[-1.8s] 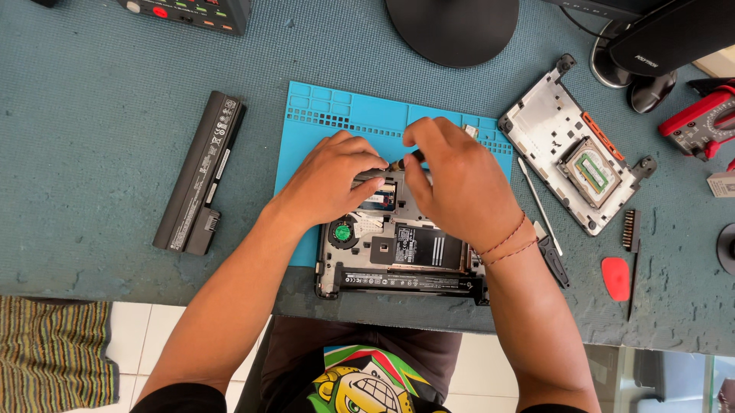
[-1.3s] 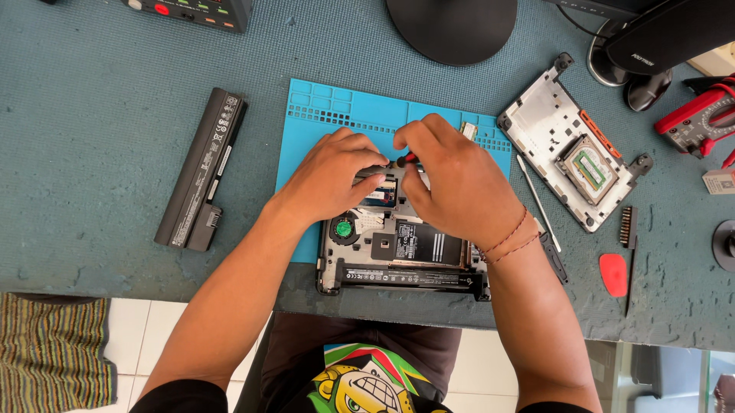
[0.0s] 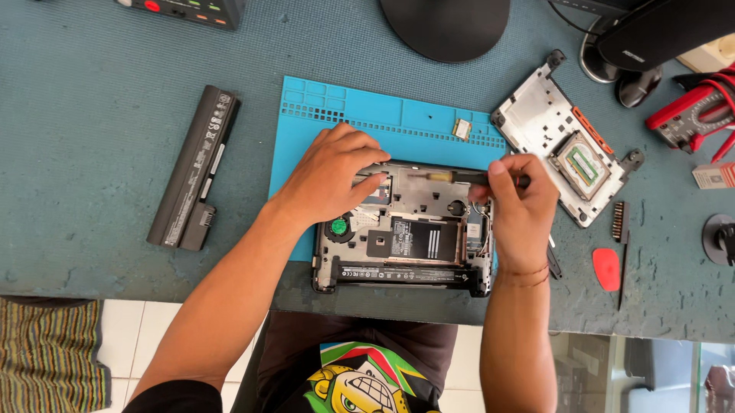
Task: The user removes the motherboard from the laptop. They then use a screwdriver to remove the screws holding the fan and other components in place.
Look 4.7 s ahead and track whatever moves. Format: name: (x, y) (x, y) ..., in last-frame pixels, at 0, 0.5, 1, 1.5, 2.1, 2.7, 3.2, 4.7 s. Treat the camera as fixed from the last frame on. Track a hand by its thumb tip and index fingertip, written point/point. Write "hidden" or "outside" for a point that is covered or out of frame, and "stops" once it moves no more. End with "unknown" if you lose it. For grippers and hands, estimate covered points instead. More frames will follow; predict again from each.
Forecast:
black and red screwdriver: (469, 178) (467, 215) (449, 226) (471, 226) (501, 214) (503, 209) (483, 177) (492, 172)
tiny black screw: (409, 176) (416, 207) (408, 202) hidden hidden (427, 115) stops
left hand: (379, 177)/(383, 164) (413, 213)/(412, 209) (404, 203)/(407, 205) (412, 214)/(414, 216) (411, 110)/(409, 116) (413, 207)/(423, 169) (398, 199)/(404, 180) (443, 221)/(441, 192)
right hand: (498, 164)/(495, 169) (494, 204)/(490, 208) (447, 234)/(449, 217) (477, 229)/(489, 219) (518, 211)/(525, 219) (524, 197)/(531, 204) (487, 166)/(509, 171) (488, 166)/(501, 166)

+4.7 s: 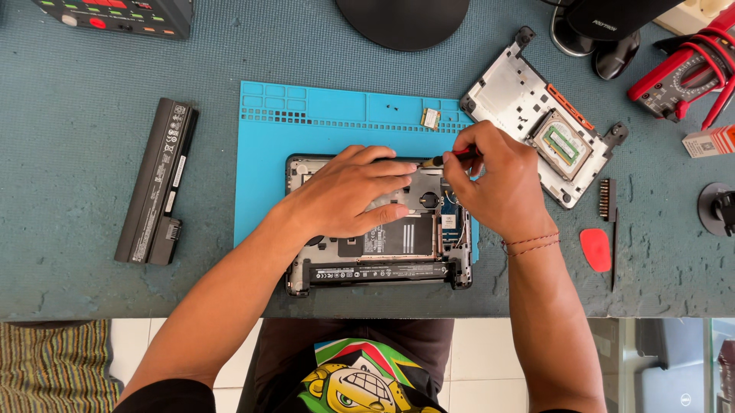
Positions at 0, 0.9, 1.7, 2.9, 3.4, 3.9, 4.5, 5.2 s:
left hand: (406, 214)/(407, 184) (399, 228)/(406, 183) (397, 227)/(405, 184) (401, 234)/(404, 185) (401, 226)/(404, 185) (403, 221)/(405, 185) (404, 227)/(405, 184) (400, 231)/(405, 182)
right hand: (449, 152)/(460, 152) (457, 137)/(474, 137) (444, 144)/(443, 139) (447, 167)/(453, 166) (454, 165)/(462, 156) (448, 156)/(460, 150) (451, 157)/(454, 147) (444, 150)/(459, 134)

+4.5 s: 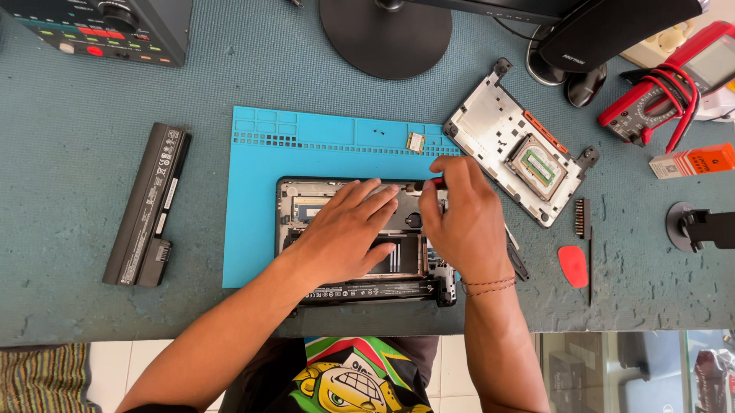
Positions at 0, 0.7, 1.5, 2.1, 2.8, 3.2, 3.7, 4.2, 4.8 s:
black and red screwdriver: (434, 184) (437, 182) (435, 183) (431, 185) (466, 212) (453, 225) (455, 224) (454, 225) (481, 228)
tiny black screw: hidden hidden hidden hidden (414, 210) (407, 226) hidden hidden (375, 130)
left hand: (390, 248)/(391, 206) (387, 251)/(392, 204) (387, 249)/(393, 204) (386, 250)/(392, 206) (398, 236)/(400, 211) (399, 226)/(403, 225) (374, 133)/(362, 146) (374, 147)/(370, 145) (418, 251)/(419, 220)
right hand: (434, 182)/(436, 173) (427, 176)/(441, 161) (428, 185)/(428, 167) (434, 178)/(435, 170) (489, 211)/(492, 209) (473, 221)/(477, 221) (475, 223)/(478, 223) (474, 223)/(477, 224) (503, 221)/(511, 227)

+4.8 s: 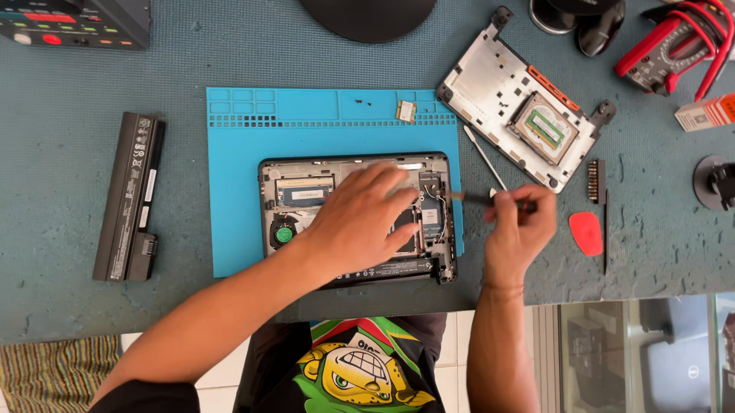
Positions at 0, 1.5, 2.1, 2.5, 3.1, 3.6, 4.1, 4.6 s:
black and red screwdriver: (482, 200) (469, 158) (470, 149) (472, 151) (478, 141) (475, 145) stops
left hand: (412, 229)/(413, 195) (423, 226)/(432, 176) (431, 229)/(432, 177) (428, 229)/(432, 176) (421, 234)/(423, 178) (410, 227)/(414, 180) (399, 205)/(412, 180) (394, 205)/(409, 182)
right hand: (506, 191)/(515, 197) (468, 157)/(464, 152) (464, 144)/(476, 143) (467, 144)/(476, 143) (474, 140)/(485, 133) (474, 145)/(482, 141) stops

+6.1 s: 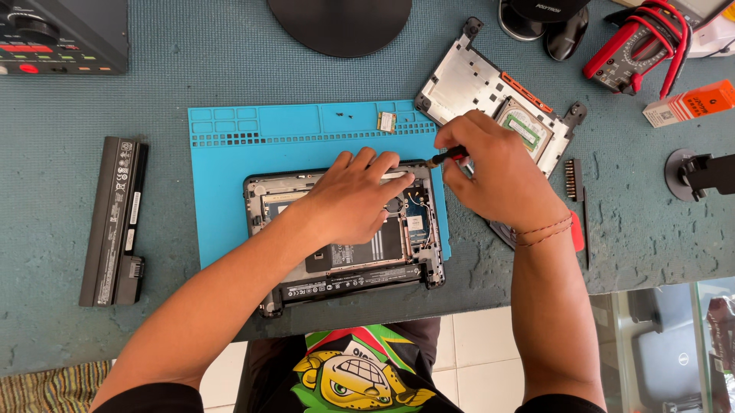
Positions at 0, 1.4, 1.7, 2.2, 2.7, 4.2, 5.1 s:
right hand: (444, 159)/(443, 143) (442, 157)/(450, 142) (446, 160)/(447, 149) (446, 157)/(454, 141) (449, 147)/(458, 137) (448, 150)/(456, 140) (450, 158)/(453, 142)

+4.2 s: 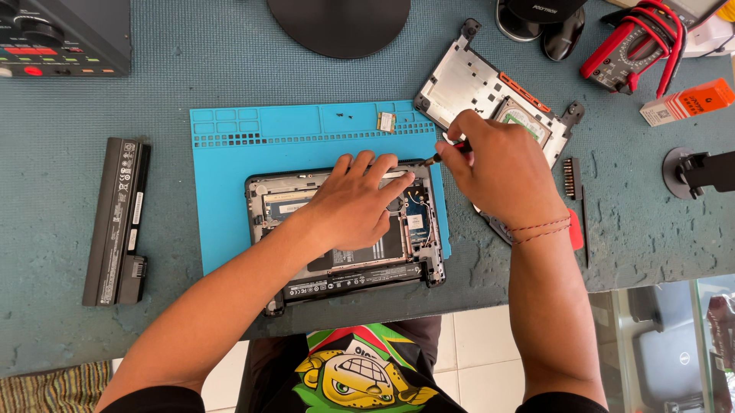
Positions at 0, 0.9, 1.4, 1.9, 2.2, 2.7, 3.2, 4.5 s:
black and red screwdriver: (452, 150) (457, 154) (491, 158) (467, 157) (461, 154) (474, 158) (455, 195) (438, 208)
tiny black screw: hidden hidden hidden hidden hidden (408, 167) (404, 198) hidden
left hand: (381, 209)/(406, 177) (381, 212)/(406, 177) (381, 210)/(405, 177) (382, 211)/(406, 177) (382, 212)/(406, 177) (381, 214)/(401, 180) (398, 209)/(403, 191) (334, 179)/(338, 169)
right hand: (447, 149)/(455, 140) (449, 157)/(452, 141) (496, 165)/(509, 153) (477, 160)/(479, 145) (466, 160)/(466, 145) (484, 154)/(489, 138) (474, 184)/(478, 185) (448, 199)/(450, 205)

